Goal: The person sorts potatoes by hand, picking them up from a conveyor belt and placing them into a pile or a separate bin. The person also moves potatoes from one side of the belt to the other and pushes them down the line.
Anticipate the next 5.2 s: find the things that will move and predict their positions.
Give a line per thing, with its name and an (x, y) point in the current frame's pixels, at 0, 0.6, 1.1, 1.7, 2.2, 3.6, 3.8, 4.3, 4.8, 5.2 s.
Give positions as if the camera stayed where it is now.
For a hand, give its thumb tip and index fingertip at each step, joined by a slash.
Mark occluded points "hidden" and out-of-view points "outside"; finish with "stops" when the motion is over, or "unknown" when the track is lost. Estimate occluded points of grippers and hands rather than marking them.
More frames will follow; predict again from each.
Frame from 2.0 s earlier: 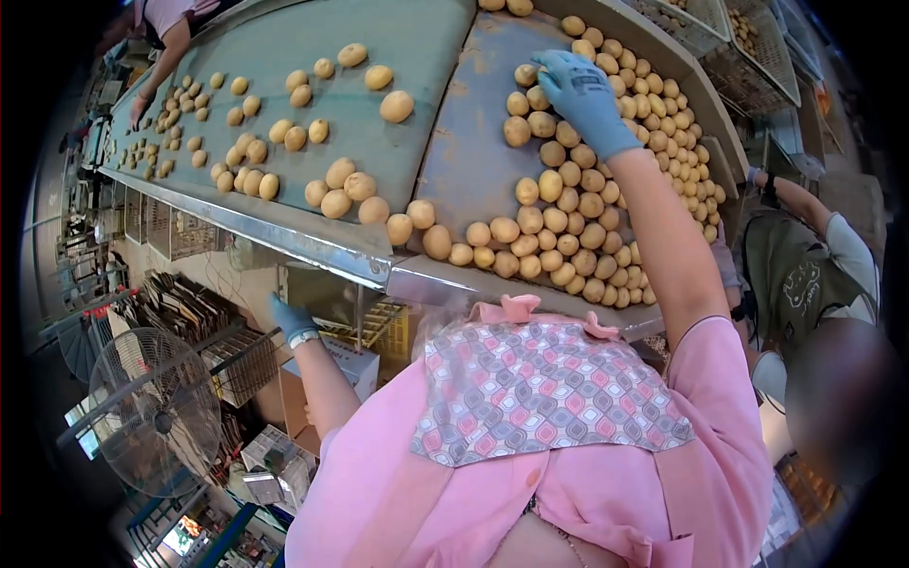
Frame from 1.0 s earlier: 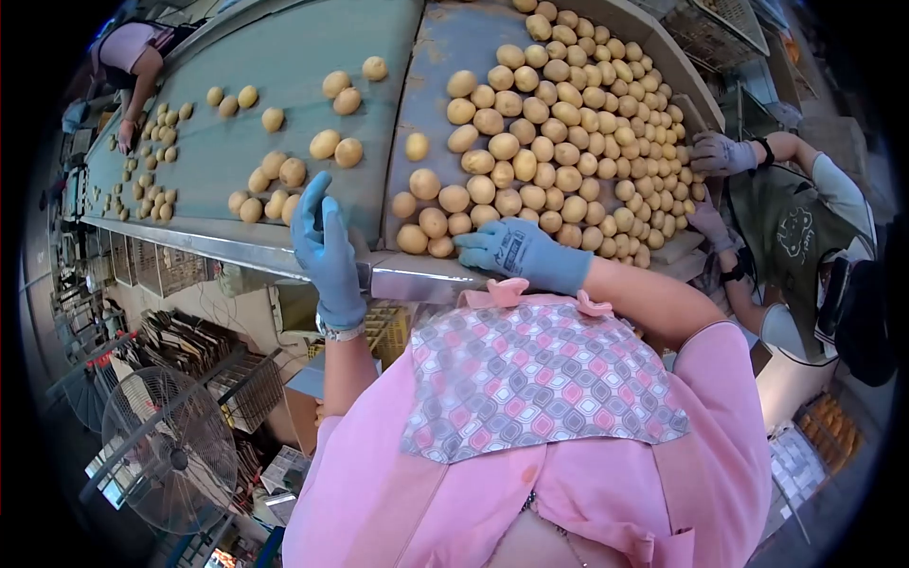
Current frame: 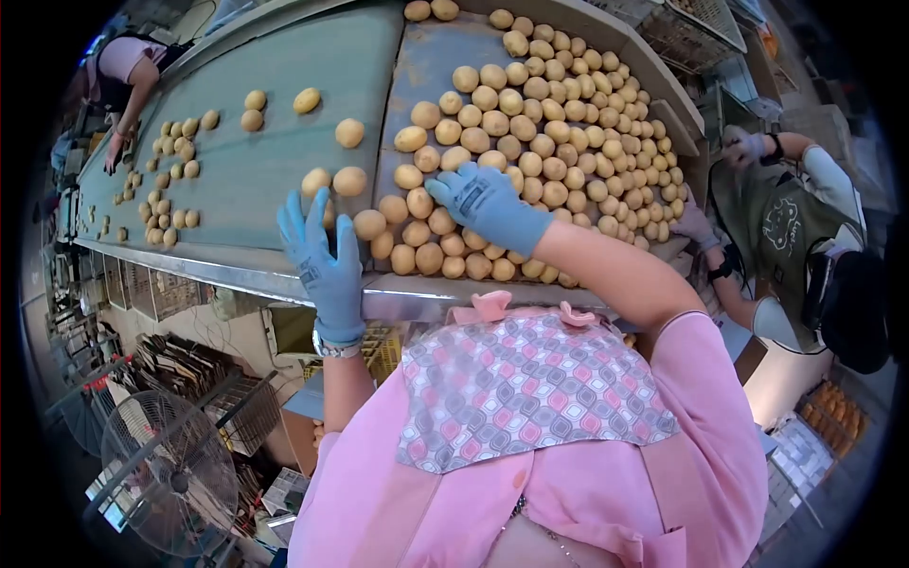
small yellow potato: hidden hidden hidden hidden (339, 259) (176, 339) (226, 359) hidden hidden hidden
round tan potato: hidden hidden hidden hidden hidden (155, 343) (212, 367) hidden hidden hidden
round tan potato: hidden hidden hidden hidden hidden (157, 309) (208, 348) hidden hidden hidden
left hand: (340, 221)/(325, 192) (326, 222)/(311, 189) (288, 235)/(282, 208) (296, 235)/(311, 206) (342, 259)/(342, 212) (146, 347)/(139, 315) (203, 377)/(201, 349) (157, 294)/(152, 272) (365, 245)/(360, 219) (364, 256)/(362, 234)
right hand: (450, 196)/(440, 186) (476, 61)/(472, 46) (470, 99)/(459, 103) (436, 201)/(433, 168) (398, 183)/(392, 178) (429, 232)/(415, 188) (444, 258)/(430, 215) (463, 263)/(450, 223) (405, 190)/(392, 159) (359, 188)/(343, 145)

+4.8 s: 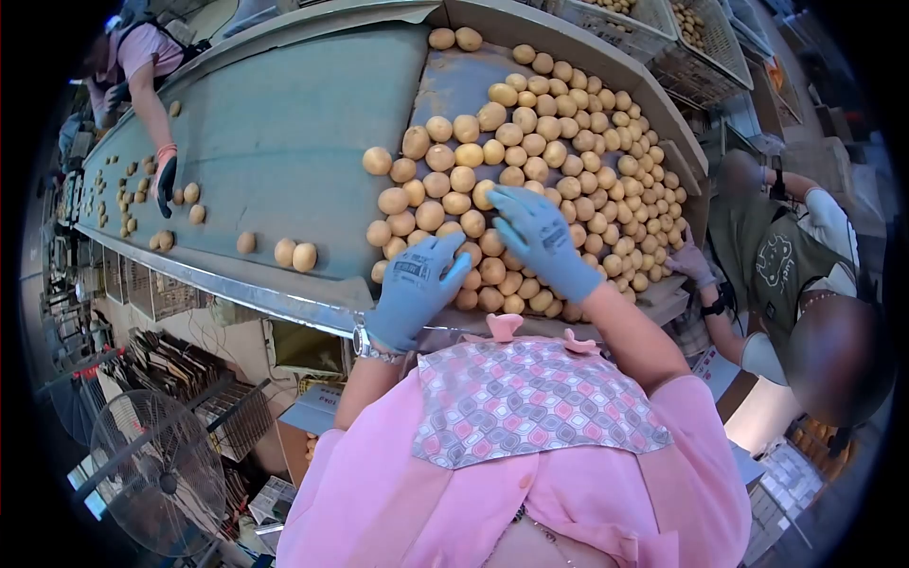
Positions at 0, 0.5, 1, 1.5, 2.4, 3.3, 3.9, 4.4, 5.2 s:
blemished yellow potato: (439, 128) (439, 128) (439, 128) (426, 117) (641, 27) hidden hidden hidden hidden
handful of potatoes: hidden hidden hidden hidden hidden hidden (508, 106) (500, 247) (514, 224)
left hand: (466, 263)/(462, 241) (460, 272)/(462, 254) (443, 238)/(436, 206) (407, 219)/(373, 184) (436, 236)/(428, 205) (423, 234)/(404, 191) (425, 228)/(401, 191) (447, 239)/(440, 203) (260, 347)/(253, 353)
right hand: (499, 222)/(492, 196) (451, 213)/(444, 174) (509, 196)/(499, 172) (428, 134)/(425, 120) (625, 47)/(606, 42) (511, 133)/(498, 104) (510, 121)/(505, 90) (496, 228)/(476, 227) (530, 193)/(494, 192)

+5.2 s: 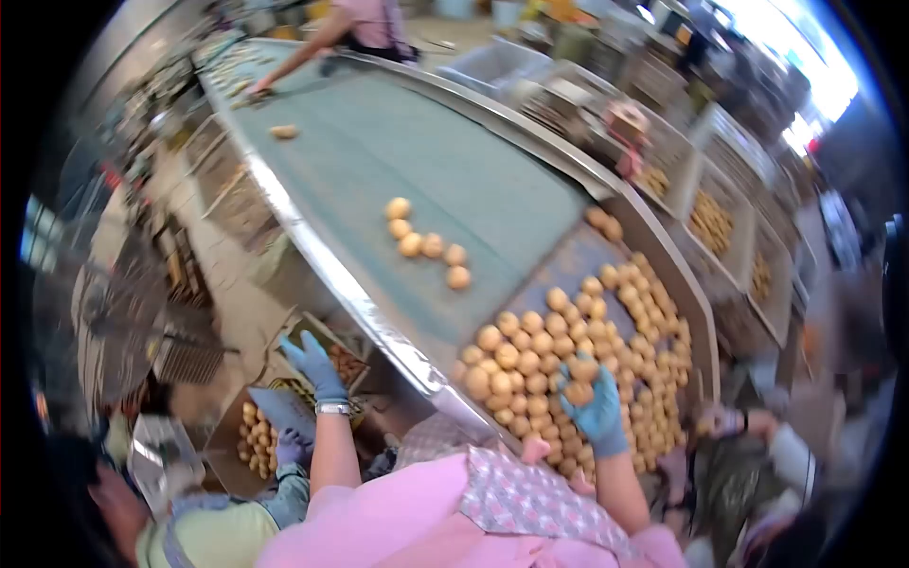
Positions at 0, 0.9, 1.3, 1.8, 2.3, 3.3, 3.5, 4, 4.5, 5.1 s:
small tan potato: hidden hidden hidden hidden hidden hidden hidden hidden (624, 322) (603, 357)
left hand: (302, 331)/(287, 329) (447, 343)/(432, 307) (448, 342)/(436, 307) (449, 340)/(438, 306) (450, 341)/(441, 307) (448, 340)/(442, 308) (445, 339)/(437, 307) (446, 341)/(438, 309) (452, 340)/(445, 308) (452, 343)/(445, 311)
right hand: (603, 365)/(579, 351) (567, 407)/(572, 381) (510, 391)/(510, 363) (558, 419)/(559, 399) (596, 365)/(616, 345) (674, 344)/(663, 337) (662, 324)/(658, 312) (632, 327)/(635, 311) (621, 328)/(627, 310) (601, 312)/(597, 308)

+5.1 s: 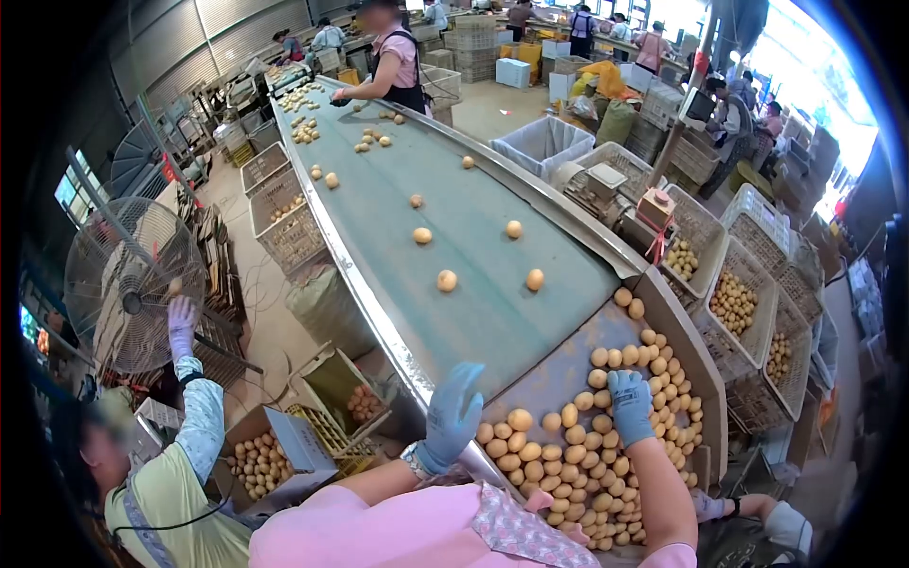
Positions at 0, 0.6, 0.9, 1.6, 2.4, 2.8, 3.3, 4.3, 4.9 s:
small tan potato: (615, 428) (588, 459) (760, 324) hidden hidden hidden hidden hidden hidden
yellow potato: hidden hidden hidden hidden hidden hidden hidden (617, 444) (569, 487)
left hand: (478, 396)/(477, 368) (478, 397)/(478, 368) (476, 394)/(477, 366) (478, 395)/(477, 366) (479, 396)/(479, 369) (482, 399)/(487, 377) (480, 397)/(490, 382) (486, 401)/(497, 389) (517, 474)/(521, 468)
right hand: (618, 386)/(615, 382) (595, 449)/(580, 446) (663, 416)/(673, 397) (558, 470)/(566, 450) (534, 434)/(541, 409) (615, 500)/(630, 483) (608, 451)/(623, 431) (606, 442)/(623, 427) (560, 484)/(570, 474)

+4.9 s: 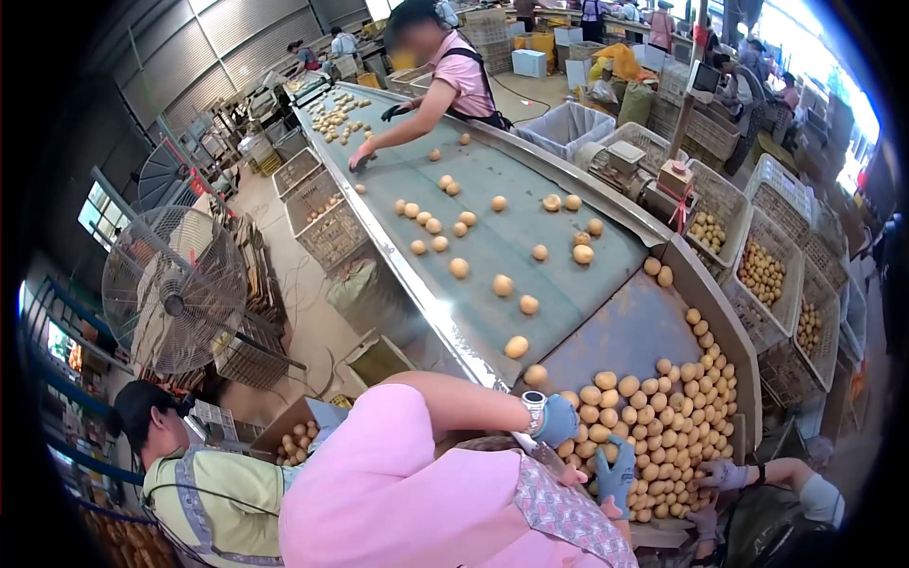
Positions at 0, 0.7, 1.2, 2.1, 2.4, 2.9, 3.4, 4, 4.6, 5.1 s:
yellow potato: (608, 452) (606, 455) (592, 418) (709, 281) hidden hidden hidden hidden hidden hidden
large oval potato: hidden hidden (556, 358) (580, 379) (572, 382) hidden hidden hidden hidden hidden
left hand: (558, 441)/(562, 435) (588, 429)/(605, 407) (564, 377)/(564, 345) (584, 398)/(587, 360) (571, 401)/(580, 361) (539, 356)/(541, 322) (536, 369)/(547, 353) stops
right hand: (599, 449)/(608, 438) (612, 446)/(602, 439) (595, 417)/(586, 400) (706, 335)/(703, 317) (601, 424)/(610, 400) (630, 376)/(643, 359) (601, 465)/(603, 448) (676, 408)/(681, 392) (658, 362)/(667, 346) (619, 427)/(619, 410)

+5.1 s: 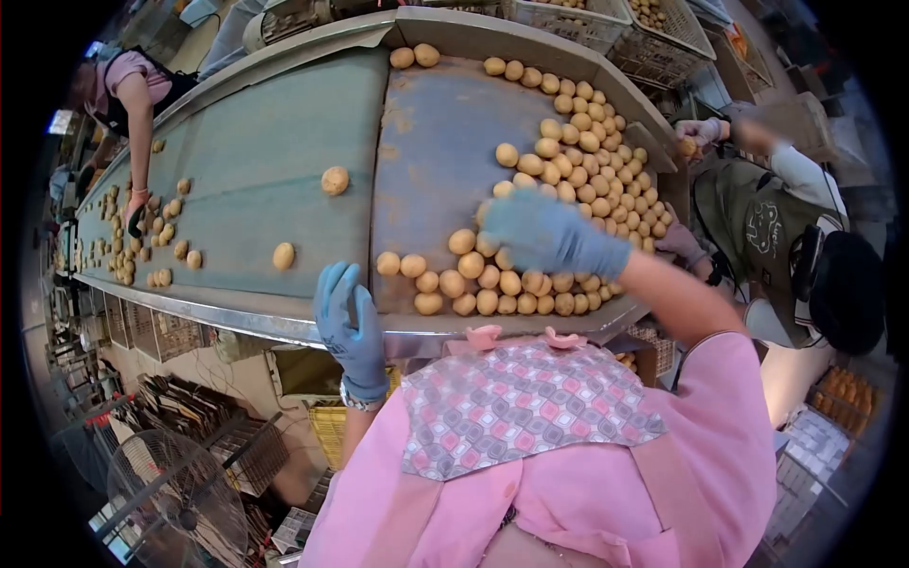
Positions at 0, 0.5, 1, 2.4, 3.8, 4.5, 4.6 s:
left hand: (359, 290)/(354, 269) (352, 292)/(349, 272) (352, 291)/(341, 268) (298, 295)/(275, 270) (303, 293)/(293, 271) (289, 296)/(281, 273) (291, 297)/(283, 272)
right hand: (511, 247)/(495, 231) (451, 270)/(440, 262) (481, 200)/(478, 183) (450, 280)/(448, 274) (456, 254)/(441, 222) (516, 264)/(502, 250) (482, 290)/(459, 277)

